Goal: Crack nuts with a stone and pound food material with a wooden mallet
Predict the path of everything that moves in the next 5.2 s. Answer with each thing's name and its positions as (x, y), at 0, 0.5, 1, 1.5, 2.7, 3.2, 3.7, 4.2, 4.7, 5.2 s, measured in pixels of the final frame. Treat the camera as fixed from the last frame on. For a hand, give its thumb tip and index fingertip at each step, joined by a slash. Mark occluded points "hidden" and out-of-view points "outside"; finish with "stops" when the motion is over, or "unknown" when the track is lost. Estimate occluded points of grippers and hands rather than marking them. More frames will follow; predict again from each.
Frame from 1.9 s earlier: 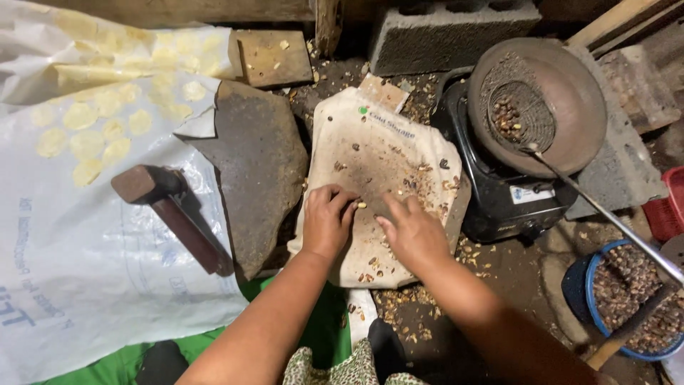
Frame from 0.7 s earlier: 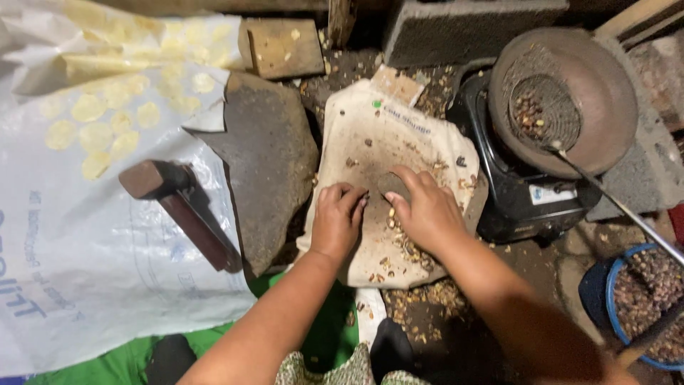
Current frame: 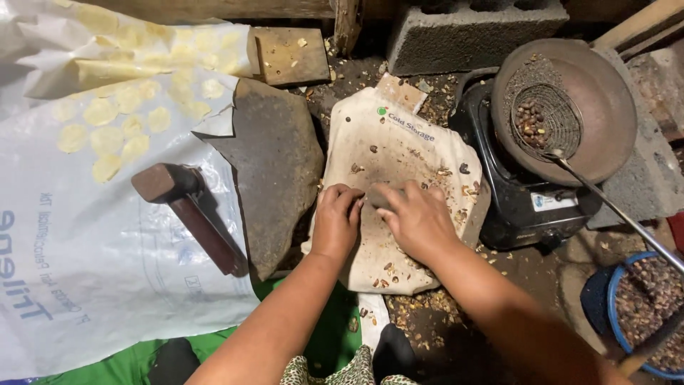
round grey stone: (383, 197) (382, 182) (382, 180) (381, 176) (373, 179) (417, 177) stops
left hand: (362, 203)/(363, 194) (362, 207)/(367, 190) (354, 209)/(353, 190) (353, 195)/(351, 196) (350, 203)/(339, 174) (352, 240)/(370, 196) (384, 273)/(395, 247) (390, 250)/(399, 236) (391, 224)/(394, 219) (360, 240)/(362, 242)
right hand: (383, 209)/(381, 183) (385, 197)/(381, 173) (382, 196)/(381, 168) (381, 185)/(381, 163) (374, 191)/(363, 164) (397, 232)/(400, 224) (417, 224)/(411, 219) (436, 219)/(429, 212) (429, 221)/(426, 219) (408, 222)/(408, 216)

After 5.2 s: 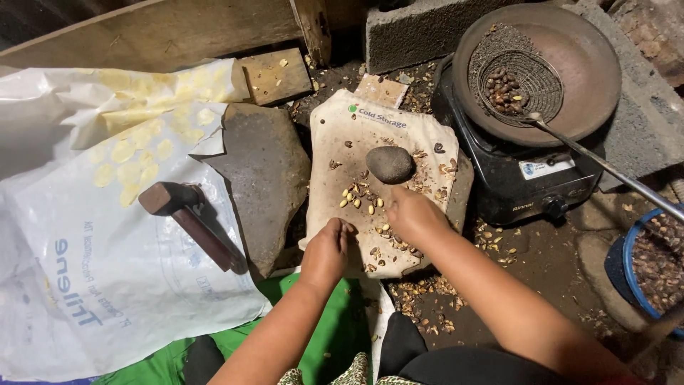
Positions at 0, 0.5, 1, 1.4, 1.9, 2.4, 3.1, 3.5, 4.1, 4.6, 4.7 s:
handful of pale yellow shelled kernels: (352, 199) (352, 199) (352, 199) (349, 199) (345, 201) (340, 203) (357, 233) (319, 236) (337, 204) stops
left hand: (346, 231)/(350, 233) (352, 229)/(361, 221) (340, 228)/(347, 227) (352, 205)/(349, 197) (352, 195)/(349, 205) (337, 209)/(342, 201) (344, 218)/(363, 213) (312, 210)/(317, 219) (340, 208)/(339, 204) stops
right hand: (393, 209)/(394, 204) (403, 211)/(396, 206) (367, 210)/(362, 207) (382, 202)/(388, 205) (411, 196)/(403, 200) (390, 210)/(384, 202) (396, 236)/(391, 226) (376, 213)/(373, 210) (367, 231)/(364, 229) (357, 205)/(355, 199) (359, 203)/(358, 197)

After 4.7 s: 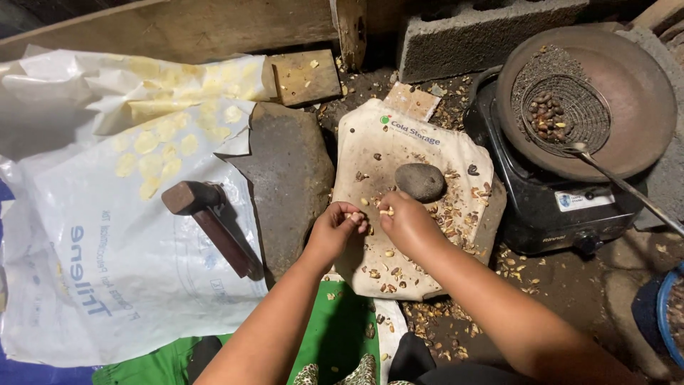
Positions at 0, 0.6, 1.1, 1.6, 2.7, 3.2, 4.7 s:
brown wooden-handled mallet: (206, 219) (206, 219) (206, 219) (205, 216) (104, 183) (114, 191) (30, 150)
handful of pale yellow shelled kernels: (354, 217) (334, 240) (97, 124) (56, 280) stops
left hand: (360, 219)/(360, 213) (322, 223)/(335, 220) (30, 98)/(83, 118) (88, 214)/(94, 200) (104, 213)/(102, 210) (100, 215)/(99, 216) (104, 202)/(101, 201)
right hand: (382, 218)/(381, 211) (360, 217)/(353, 203) (227, 233)/(243, 215) (198, 235)/(216, 221) (94, 196)/(124, 185) (103, 202)/(133, 189) (23, 170)/(61, 162)

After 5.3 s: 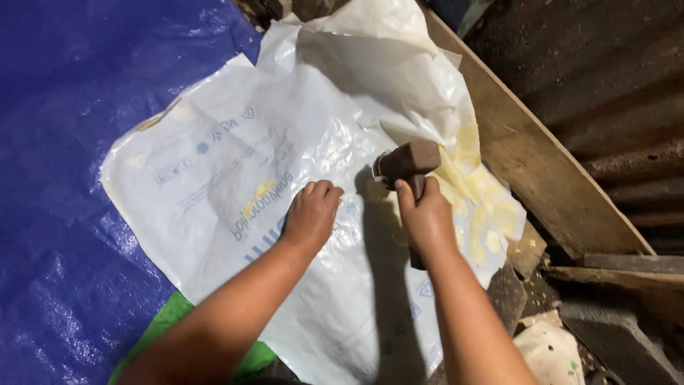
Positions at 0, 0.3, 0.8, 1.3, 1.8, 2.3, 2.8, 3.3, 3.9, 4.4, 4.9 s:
brown wooden-handled mallet: (413, 176) (401, 175) (461, 185) (394, 205) (473, 204) (404, 201) (375, 208) (415, 176) (376, 175) (428, 147) (384, 173)
left hand: (339, 200)/(341, 192) (337, 202)/(337, 194) (354, 210)/(353, 205) (321, 208)/(329, 203) (351, 209)/(360, 193) (329, 205)/(325, 198) (318, 208)/(324, 204) (338, 186)/(344, 162) (311, 208)/(312, 205) (334, 188)/(332, 166) (318, 195)/(318, 176)
right hand: (391, 187)/(408, 197) (388, 184)/(406, 190) (434, 199)/(437, 203) (376, 220)/(393, 229) (438, 224)/(444, 217) (381, 218)/(397, 229) (361, 215)/(381, 220) (398, 183)/(409, 197) (357, 182)/(377, 190) (398, 162)/(405, 167) (360, 188)/(381, 195)

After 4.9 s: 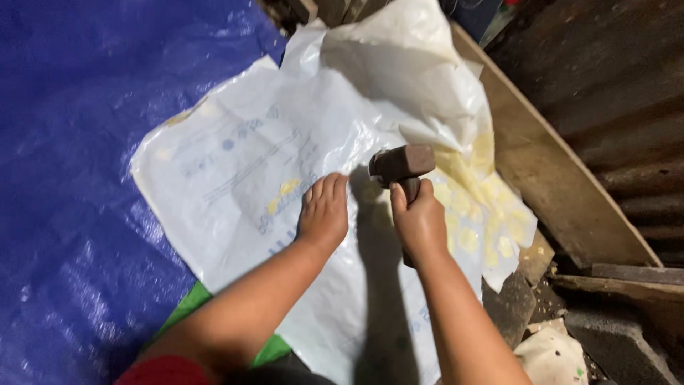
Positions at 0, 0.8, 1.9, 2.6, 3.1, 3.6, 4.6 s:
brown wooden-handled mallet: (407, 180) (395, 289) (435, 319) (435, 319) (444, 310) (535, 314) (493, 306)
left hand: (344, 196)/(346, 179) (361, 217)/(349, 182) (438, 258)/(452, 223) outside (440, 296)/(444, 295) (473, 249)/(473, 246) (424, 273)/(435, 259)
right hand: (386, 192)/(405, 200) (393, 305)/(412, 294) outside outside (436, 335)/(448, 327) (510, 318)/(521, 330) (453, 318)/(455, 317)

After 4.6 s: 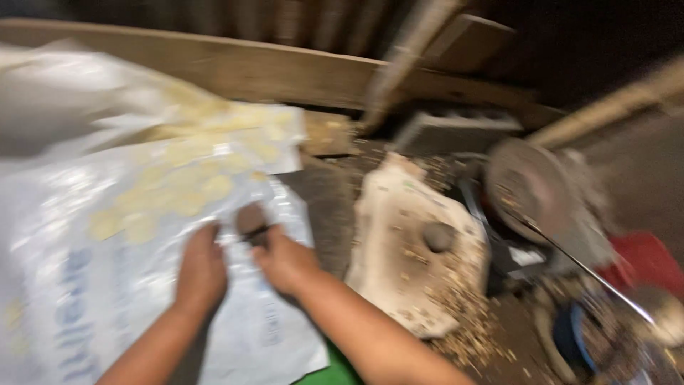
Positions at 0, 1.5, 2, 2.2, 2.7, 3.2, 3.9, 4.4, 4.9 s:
brown wooden-handled mallet: (255, 230) (398, 266) (398, 266) (398, 266) (398, 266) hidden hidden hidden hidden
long-handled wire strainer: (515, 212) (520, 205) (524, 177) (518, 166) (501, 188) (519, 201) stops
perforated metal skimmer spatula: hidden outside (624, 219) (603, 231) (664, 221) (654, 222) outside outside outside
batch of roasted brown nuts: (508, 199) (521, 197) (526, 170) (519, 155) (504, 173) hidden hidden hidden hidden
left hand: (218, 249)/(219, 228) (551, 262)/(550, 278) (547, 244)/(538, 258) (540, 235)/(524, 247) (511, 239)/(496, 251) (534, 248)/(501, 264) (380, 330)/(385, 289) (370, 331)/(390, 290) (370, 331)/(388, 289)
right hand: (261, 260)/(276, 252) (627, 363)/(632, 366) (586, 283)/(593, 263) (593, 277)/(582, 265) (628, 293)/(626, 278) (591, 322)/(619, 293) outside outside outside

